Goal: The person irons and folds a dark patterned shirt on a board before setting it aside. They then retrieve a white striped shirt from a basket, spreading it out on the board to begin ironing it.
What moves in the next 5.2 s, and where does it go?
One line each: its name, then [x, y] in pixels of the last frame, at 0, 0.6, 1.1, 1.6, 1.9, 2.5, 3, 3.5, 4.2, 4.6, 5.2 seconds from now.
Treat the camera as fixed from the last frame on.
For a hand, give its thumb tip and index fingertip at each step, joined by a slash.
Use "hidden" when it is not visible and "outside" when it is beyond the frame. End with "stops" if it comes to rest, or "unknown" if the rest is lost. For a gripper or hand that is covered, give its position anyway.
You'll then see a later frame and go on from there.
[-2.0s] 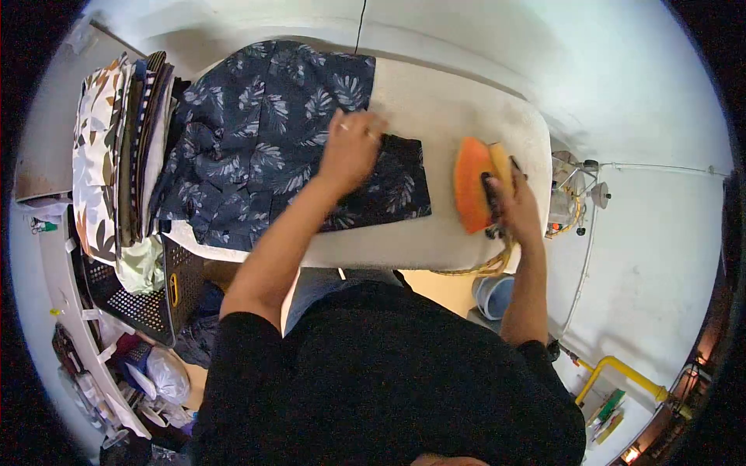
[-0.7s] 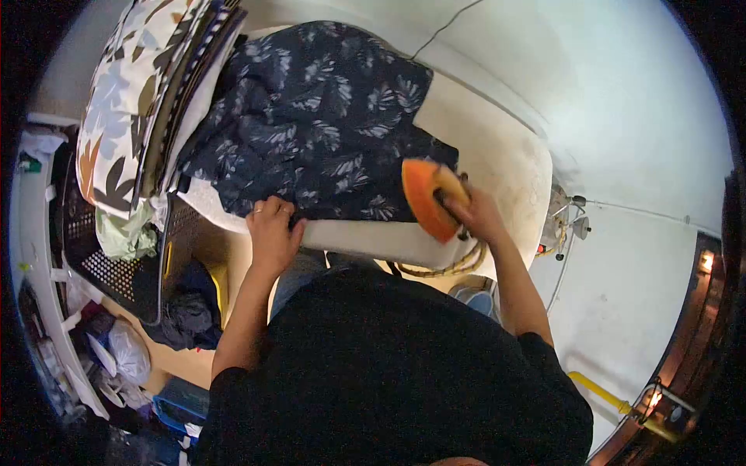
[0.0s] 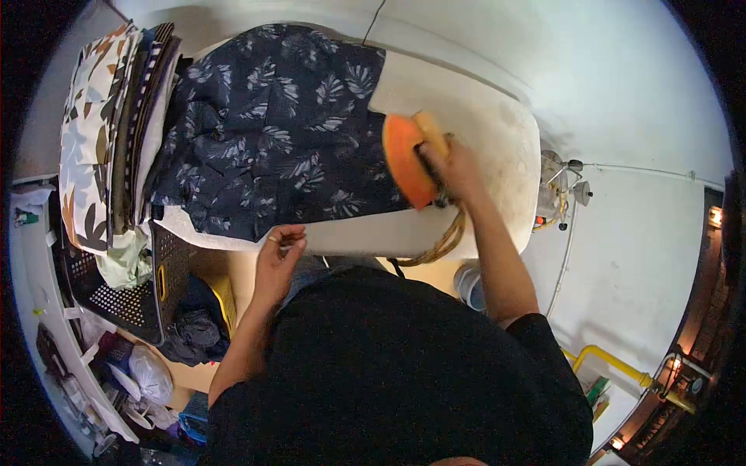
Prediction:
dark leaf-patterned shirt: [277, 137] [300, 139] [445, 133] [487, 161] [499, 130] hidden [508, 153] [610, 312] [342, 148] [346, 152] [364, 155]
orange steam iron: [413, 158] [496, 194] [515, 186] stops
left hand: [303, 238]/[301, 228] [290, 210]/[297, 211] [439, 234]/[441, 221] [466, 214]/[465, 209] [426, 2]/[415, 9] unknown
right hand: [423, 143]/[437, 138] [514, 183]/[519, 179] [539, 176]/[546, 168] [483, 206]/[484, 187] [561, 147]/[564, 136] unknown

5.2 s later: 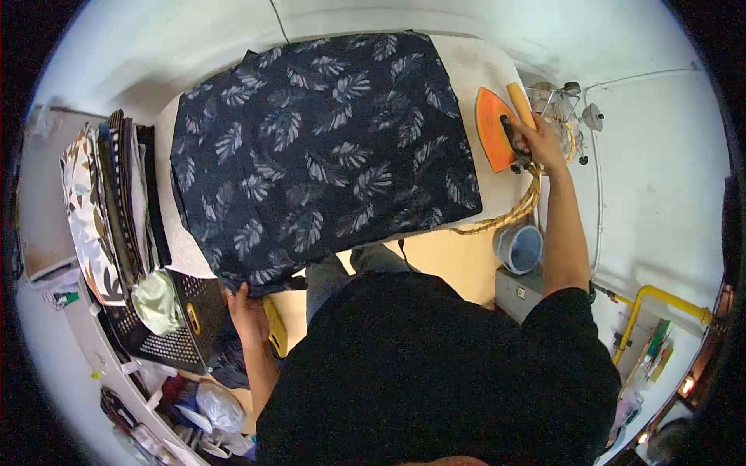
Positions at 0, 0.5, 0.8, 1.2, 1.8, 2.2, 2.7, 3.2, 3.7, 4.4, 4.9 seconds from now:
dark leaf-patterned shirt: [321, 151] [314, 150] [319, 152] [300, 159] [281, 154] [266, 153] [275, 146] [277, 179] [295, 147] [319, 147] [317, 153]
orange steam iron: [500, 129] [359, 187] [372, 206] [469, 171] [251, 240] [296, 195] [249, 208] [254, 130] [436, 69] [455, 156] [518, 139]
left hand: [246, 282]/[237, 265] [252, 296]/[248, 281] [255, 294]/[250, 279] [214, 258]/[217, 261] [208, 260]/[213, 267] [179, 237]/[181, 235] [170, 192]/[171, 192] [170, 195]/[171, 195] [172, 196]/[172, 197] [197, 273]/[200, 270] [272, 295]/[270, 287]
right hand: [518, 120]/[522, 112] [361, 193]/[363, 163] [373, 223]/[380, 197] [481, 162]/[484, 157] [241, 272]/[247, 245] [281, 200]/[289, 172] [229, 220]/[240, 192] [232, 121]/[251, 103] [441, 39]/[453, 60] [466, 145]/[479, 146] [477, 213]/[477, 190]

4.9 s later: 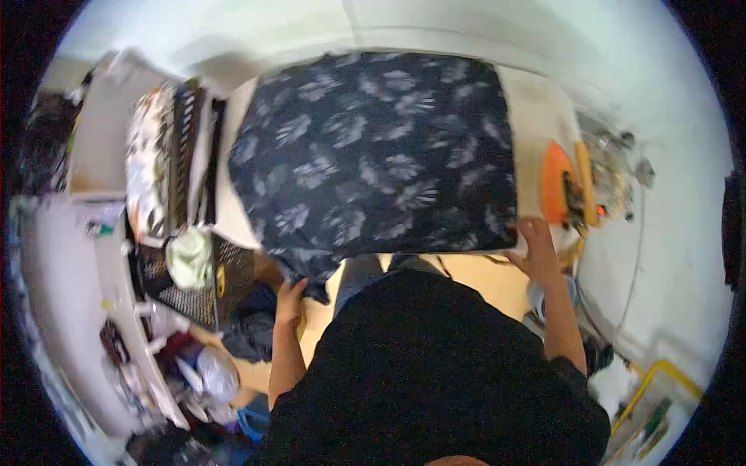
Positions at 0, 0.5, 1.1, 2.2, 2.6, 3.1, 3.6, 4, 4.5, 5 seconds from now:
dark leaf-patterned shirt: [373, 157] [357, 136] [352, 126] [356, 161] [339, 160] [351, 158] [367, 145] [385, 164] [348, 170] [357, 193]
left hand: [302, 277]/[302, 270] [225, 180]/[236, 175] [246, 176]/[243, 173] [281, 195]/[282, 188] [260, 189]/[281, 188] [276, 196]/[265, 173] [257, 151]/[253, 138] [283, 85]/[280, 87] [245, 143]/[244, 132] [267, 172]/[260, 159]
right hand: [511, 245]/[515, 221] [528, 139]/[521, 138] [508, 138]/[515, 124] [328, 152]/[342, 131] [347, 233]/[339, 226] [341, 200]/[340, 186] [348, 199]/[338, 171] [497, 92]/[496, 78] [532, 143]/[531, 138] [336, 166]/[339, 146]

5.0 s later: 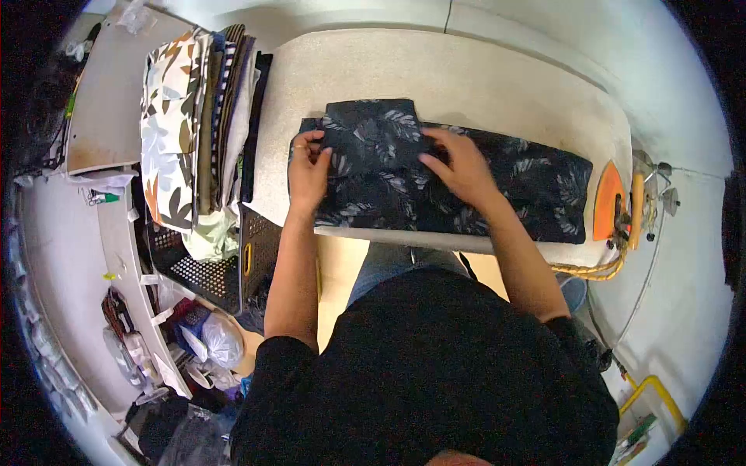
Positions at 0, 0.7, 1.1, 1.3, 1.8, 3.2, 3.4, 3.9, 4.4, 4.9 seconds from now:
dark leaf-patterned shirt: [437, 186] [446, 178] [466, 182] [442, 184] [376, 195] [454, 178] [486, 185] [464, 182] [380, 182] [358, 174]
orange steam iron: [614, 205] [614, 205] [615, 203] [615, 205] [453, 155] [550, 175] [602, 197] [612, 202] stops
left hand: [329, 148]/[322, 131] [353, 142]/[342, 115] [344, 158]/[333, 125] [409, 202]/[406, 164] [305, 218]/[292, 212] [354, 184]/[352, 179] [413, 188]/[413, 161] [446, 214]/[447, 173] [312, 161]/[342, 155] [295, 160]/[293, 142]
right hand: [424, 155]/[427, 132] [483, 161]/[499, 128] [630, 196]/[645, 185] [636, 195]/[637, 187] [474, 139]/[475, 108] [564, 158]/[572, 160] [617, 183]/[619, 188] [566, 204]/[584, 204] [399, 227]/[394, 171] [412, 189]/[416, 151]

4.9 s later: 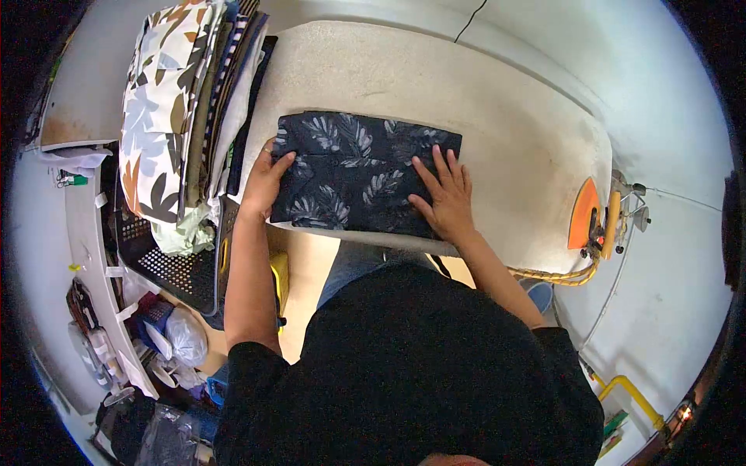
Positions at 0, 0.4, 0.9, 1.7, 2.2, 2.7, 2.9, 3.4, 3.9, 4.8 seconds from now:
dark leaf-patterned shirt: [364, 175] [369, 173] [426, 180] [446, 172] [442, 159] [447, 159] [449, 158] [437, 159] [438, 162] [421, 163]
orange steam iron: [591, 217] [591, 217] [591, 217] [578, 221] [469, 246] [434, 214] [467, 242] [492, 174] [452, 111] [383, 100]
left hand: [294, 154]/[292, 133] [322, 188]/[325, 173] [344, 111]/[395, 97] [356, 153]/[348, 147] [348, 165]/[341, 163] [338, 134]/[335, 132] [383, 99]/[382, 92] [422, 86]/[421, 79] [388, 59]/[387, 54] [351, 154]/[351, 141]
right hand: [412, 193]/[420, 156] [431, 185]/[446, 174] [482, 277]/[472, 276] [590, 217]/[592, 210] [468, 269]/[480, 242] [423, 242]/[435, 209] [471, 265]/[477, 240] [510, 178]/[514, 167] [453, 97]/[464, 89] [375, 88]/[389, 69]

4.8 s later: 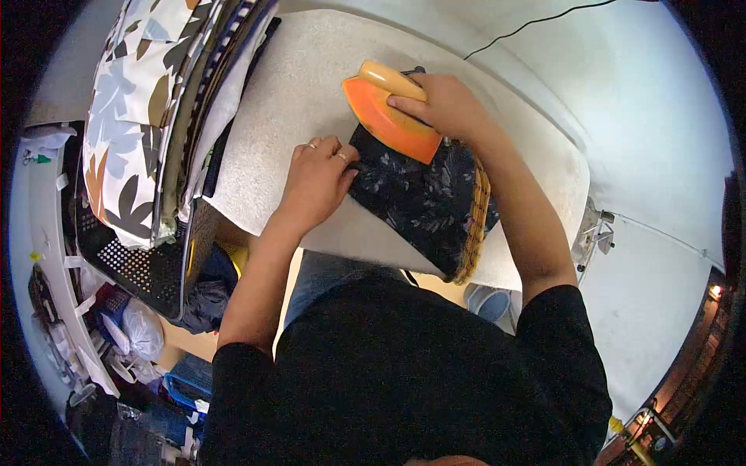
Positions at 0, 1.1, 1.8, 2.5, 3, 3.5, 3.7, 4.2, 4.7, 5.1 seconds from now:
dark leaf-patterned shirt: [422, 186] [444, 186] [449, 196] [460, 206] [281, 281] [143, 107] stops
orange steam iron: [392, 113] [395, 219] [529, 232] [554, 221] stops
white striped shirt: hidden hidden hidden [167, 177] [167, 177] [167, 177] [167, 177] [166, 177] [81, 292] [144, 347]
left hand: [351, 169]/[352, 155] [291, 143]/[292, 136] [480, 247]/[487, 238] [516, 299]/[536, 282] [208, 404]/[204, 412] [131, 250]/[117, 240] [163, 244]/[159, 243] [191, 201]/[195, 204] [64, 345]/[66, 335] [223, 411]/[211, 393]
right hand: [390, 101]/[404, 81] [381, 254]/[388, 224] [546, 229]/[546, 224] [500, 208]/[466, 212] [458, 72]/[368, 50] [316, 50]/[319, 39] [343, 150]/[355, 127] [386, 159]/[401, 153] [315, 159]/[312, 133] [209, 316]/[186, 273]

